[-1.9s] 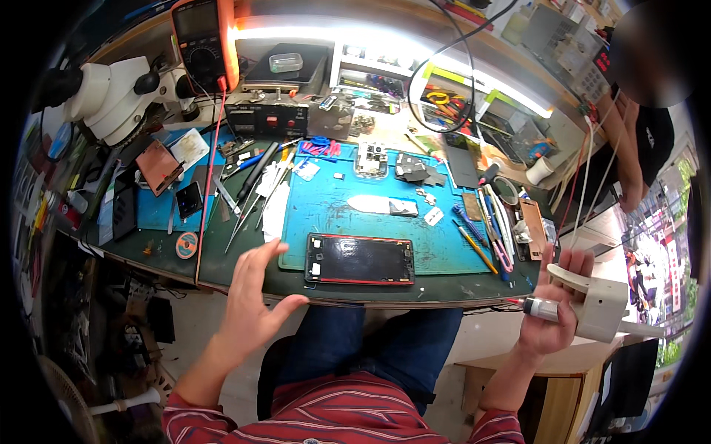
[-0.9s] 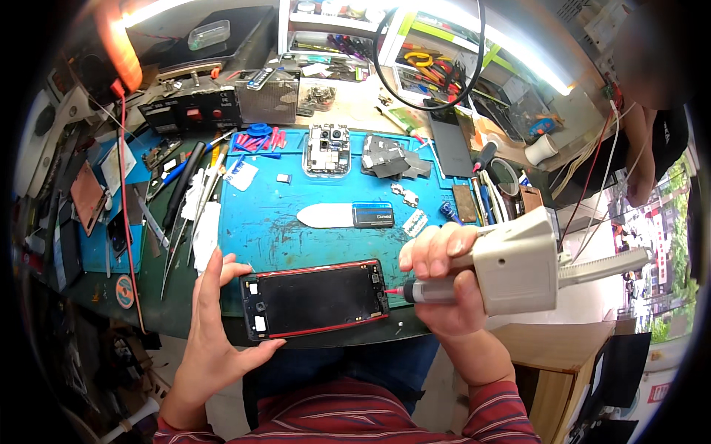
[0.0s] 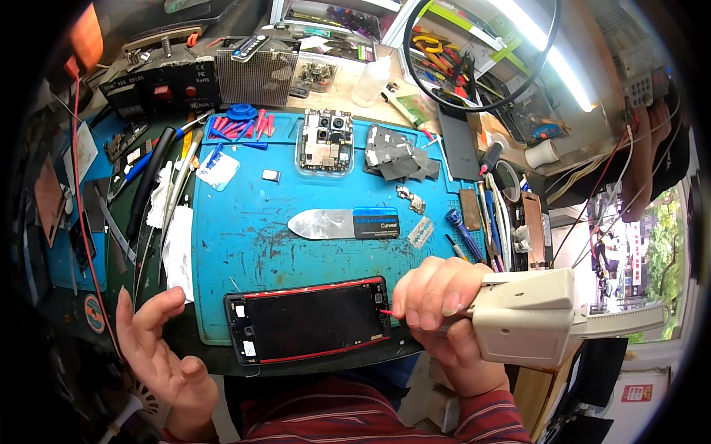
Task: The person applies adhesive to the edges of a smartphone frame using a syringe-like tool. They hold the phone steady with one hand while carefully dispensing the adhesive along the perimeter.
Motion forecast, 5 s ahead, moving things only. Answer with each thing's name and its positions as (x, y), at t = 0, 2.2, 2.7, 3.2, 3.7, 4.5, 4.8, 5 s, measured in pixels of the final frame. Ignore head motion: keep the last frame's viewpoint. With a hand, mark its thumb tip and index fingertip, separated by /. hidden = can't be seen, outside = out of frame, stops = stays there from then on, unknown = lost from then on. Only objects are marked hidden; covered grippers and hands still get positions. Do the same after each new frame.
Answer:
beige adhesive dispenser gun with syringe: (524, 320) (518, 322) (518, 320) (521, 306) (518, 298) (516, 304) stops
right hand: (460, 345)/(454, 308) (449, 339)/(443, 317) (448, 340)/(443, 313) (454, 327)/(446, 299) (453, 318)/(445, 289) (447, 318)/(445, 293) (445, 320)/(443, 295) unknown

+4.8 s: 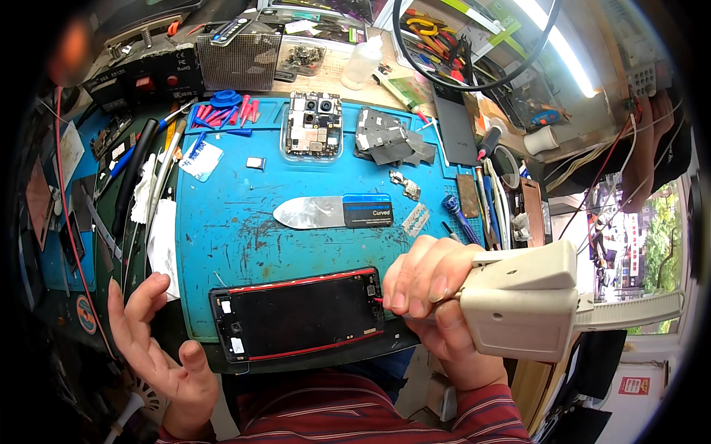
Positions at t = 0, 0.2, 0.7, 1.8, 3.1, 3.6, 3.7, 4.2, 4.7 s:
beige adhesive dispenser gun with syringe: (519, 304) (518, 305) (517, 306) (518, 313) (519, 313) (515, 318) stops

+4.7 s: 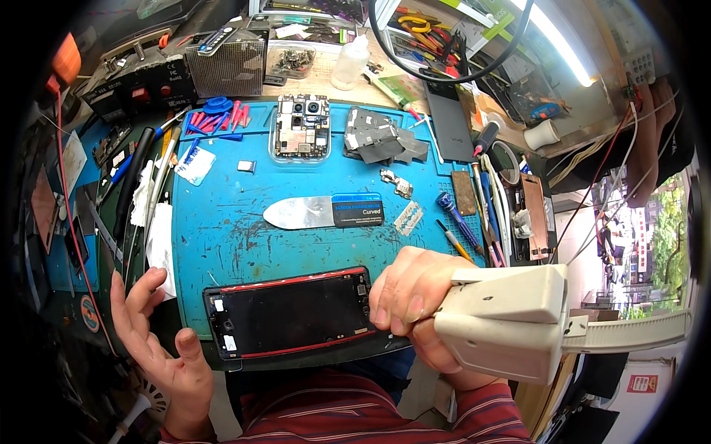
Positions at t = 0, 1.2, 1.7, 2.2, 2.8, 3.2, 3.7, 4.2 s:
beige adhesive dispenser gun with syringe: (502, 324) (495, 325) (494, 321) (495, 320) (501, 307) (500, 306) (507, 306) (506, 307)
right hand: (415, 361)/(405, 319) (372, 343)/(402, 324) (414, 355)/(397, 316) (411, 346)/(407, 315) (409, 335)/(413, 298) (413, 333)/(416, 291) (415, 325)/(419, 290) (412, 324)/(422, 291)

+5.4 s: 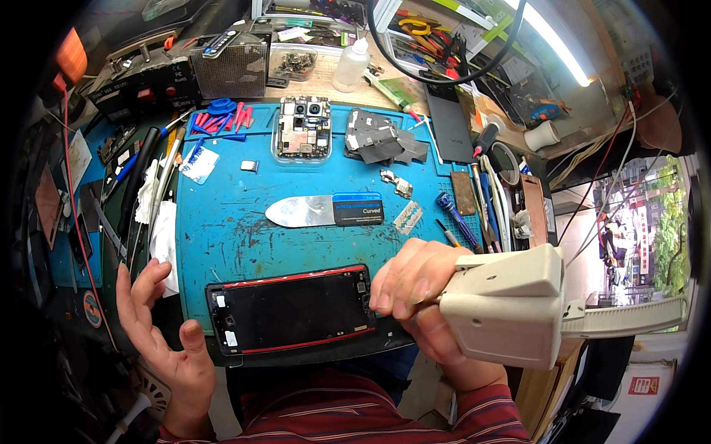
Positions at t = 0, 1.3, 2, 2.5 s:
beige adhesive dispenser gun with syringe: (502, 306) (589, 366) (428, 388) (416, 389)
right hand: (415, 328)/(423, 297) (551, 382)/(570, 345) (456, 382)/(457, 363) (437, 394)/(438, 371)

